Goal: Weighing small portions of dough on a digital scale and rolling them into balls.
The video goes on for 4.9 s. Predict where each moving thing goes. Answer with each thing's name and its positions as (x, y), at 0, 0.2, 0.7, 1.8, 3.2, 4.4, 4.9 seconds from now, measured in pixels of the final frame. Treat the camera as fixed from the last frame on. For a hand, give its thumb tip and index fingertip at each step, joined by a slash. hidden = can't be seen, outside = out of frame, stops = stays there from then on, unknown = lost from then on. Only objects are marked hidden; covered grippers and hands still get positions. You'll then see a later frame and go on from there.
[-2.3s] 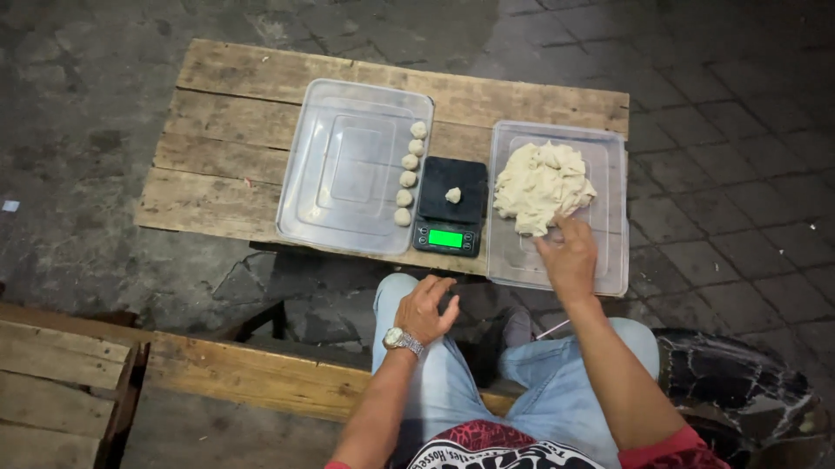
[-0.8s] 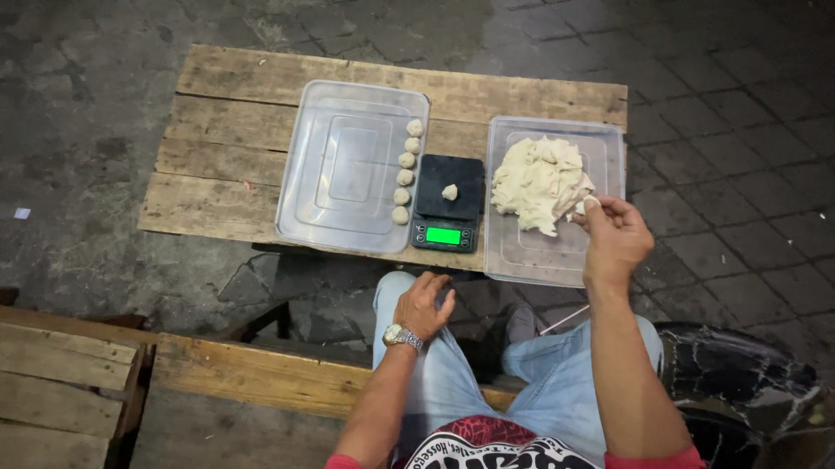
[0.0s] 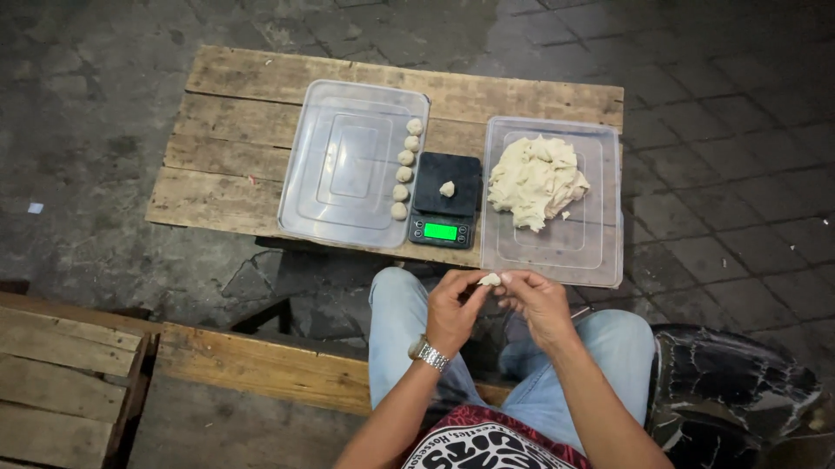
small pinch of dough: (491, 280) (489, 279) (482, 282) (441, 296) (451, 295) (457, 229) (443, 181)
left hand: (489, 287)/(487, 272) (487, 287)/(488, 271) (476, 283)/(476, 277) (445, 296)/(441, 292) (446, 298)/(449, 288) (441, 288)/(435, 269) (439, 286)/(434, 270)
right hand: (503, 277)/(503, 275) (497, 279)/(501, 275) (480, 292)/(483, 272) (443, 183)/(445, 178) (452, 304)/(458, 289) (460, 235)/(464, 226) (444, 182)/(445, 175)

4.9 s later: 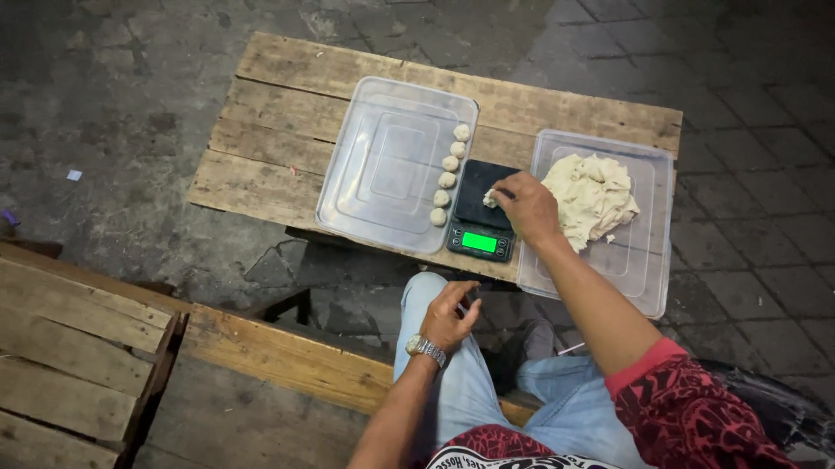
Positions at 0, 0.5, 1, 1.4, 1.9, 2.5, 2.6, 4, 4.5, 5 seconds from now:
right hand: (494, 194)/(495, 187) (498, 198)/(501, 195) (501, 198)/(502, 196) (506, 197)/(512, 192) (517, 199)/(517, 190) (512, 212)/(515, 203) (512, 211)/(514, 202) (598, 212)/(606, 211) (567, 199)/(580, 179) (501, 194)/(501, 183)

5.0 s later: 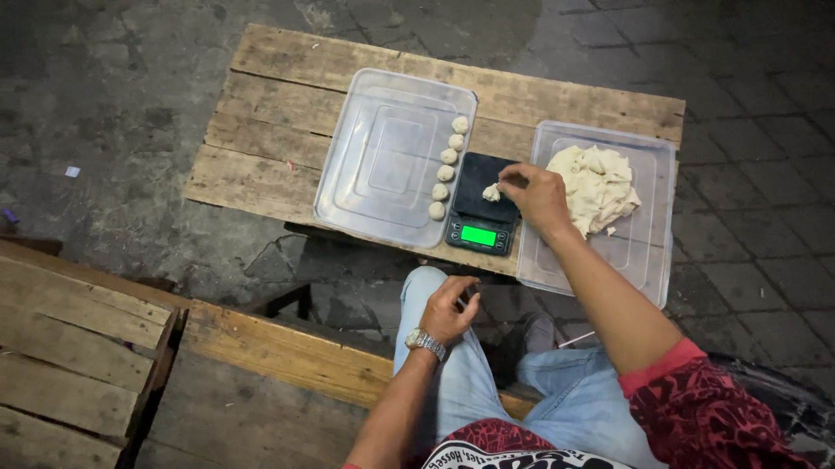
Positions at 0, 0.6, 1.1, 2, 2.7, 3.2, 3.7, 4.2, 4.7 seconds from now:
small dough ball: (492, 193) (492, 193) (492, 193) (492, 193) (492, 193) (493, 193) (531, 289) (540, 351) (592, 367)
left hand: (478, 294)/(476, 281) (478, 293)/(476, 280) (480, 294)/(478, 281) (477, 293)/(480, 287) (478, 292)/(478, 285) (478, 290)/(479, 284) (478, 275)/(502, 281) (534, 315)/(546, 331) (593, 386)/(587, 335)
right hand: (500, 187)/(501, 176) (501, 191)/(500, 181) (538, 212)/(539, 204) (573, 245)/(579, 242) (490, 209)/(487, 179) (491, 198)/(486, 187) (509, 287)/(509, 279) (563, 331)/(572, 300) (603, 311)/(597, 353)

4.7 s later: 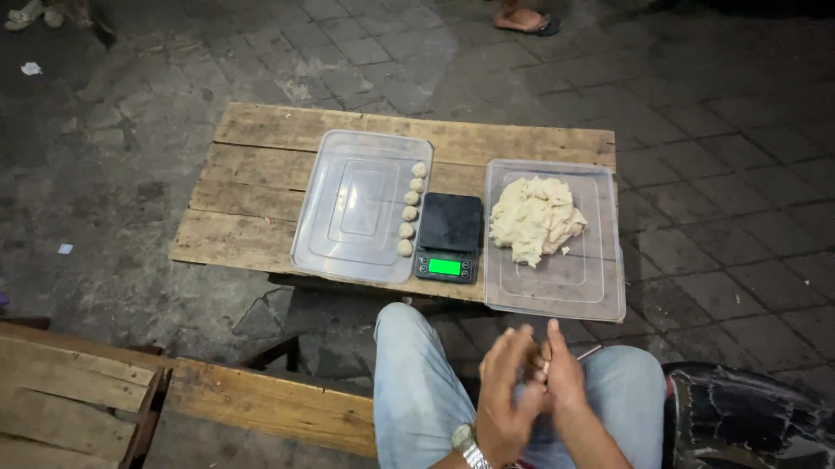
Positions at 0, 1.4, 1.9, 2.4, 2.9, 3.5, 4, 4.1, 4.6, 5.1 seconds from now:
small dough ball: (543, 370) hidden hidden hidden hidden (513, 362) (513, 355) (513, 353) hidden hidden
left hand: (533, 383)/(525, 337) (510, 346)/(527, 344) (488, 328)/(526, 303) (517, 341)/(532, 312) (565, 380)/(551, 331) (515, 321)/(519, 319) (532, 358)/(515, 309) (493, 324)/(488, 293) (532, 335)/(525, 296) (533, 341)/(540, 298)
right hand: (553, 320)/(552, 360) (513, 355)/(502, 318) (484, 389)/(477, 343) (527, 347)/(554, 316) (548, 319)/(525, 332) (525, 341)/(520, 320) (527, 311)/(496, 308) (513, 320)/(491, 304) (483, 347)/(472, 304) (477, 370)/(466, 321)

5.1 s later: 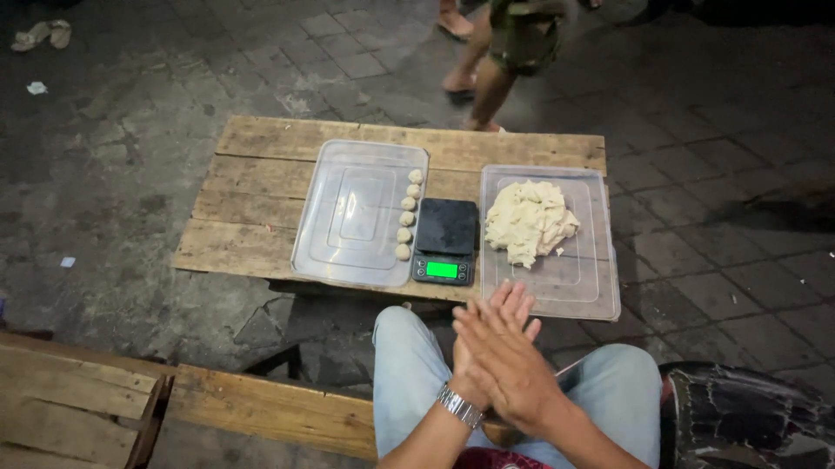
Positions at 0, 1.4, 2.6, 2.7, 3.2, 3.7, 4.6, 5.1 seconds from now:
small dough ball: hidden (505, 327) (450, 316) (434, 301) (400, 264) (400, 259) (428, 295) (448, 320)
left hand: (527, 337)/(533, 295) (495, 298)/(520, 305) (463, 317)/(457, 305) (446, 301)/(440, 290) (404, 269)/(399, 253) (400, 267)/(397, 251) (429, 302)/(453, 298) (440, 307)/(447, 307)
right hand: (471, 361)/(460, 315) (540, 303)/(521, 294) (507, 336)/(497, 351) (505, 349)/(499, 360) (511, 359)/(507, 368) (509, 358)/(504, 366) (433, 330)/(424, 313) (439, 329)/(439, 305)

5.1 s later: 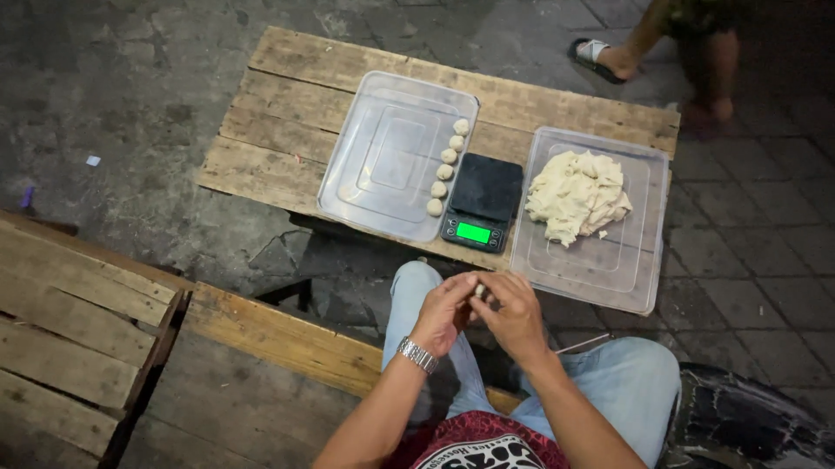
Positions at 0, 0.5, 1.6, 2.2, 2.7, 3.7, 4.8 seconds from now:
small dough ball: (480, 290) (430, 225) stops
torn piece of dough: hidden hidden hidden hidden (627, 204) (691, 173) (533, 312)
left hand: (473, 276)/(479, 277) (437, 236)/(431, 215) (433, 231)/(433, 216) (509, 330)/(514, 314) (501, 323)/(506, 311) (506, 320)/(508, 309) (531, 302)/(536, 281)
right hand: (469, 299)/(475, 275) (500, 343)/(502, 335) (508, 347)/(508, 342) (620, 210)/(634, 199) (620, 207)/(624, 205) (691, 184)/(703, 179) (530, 325)/(537, 305)

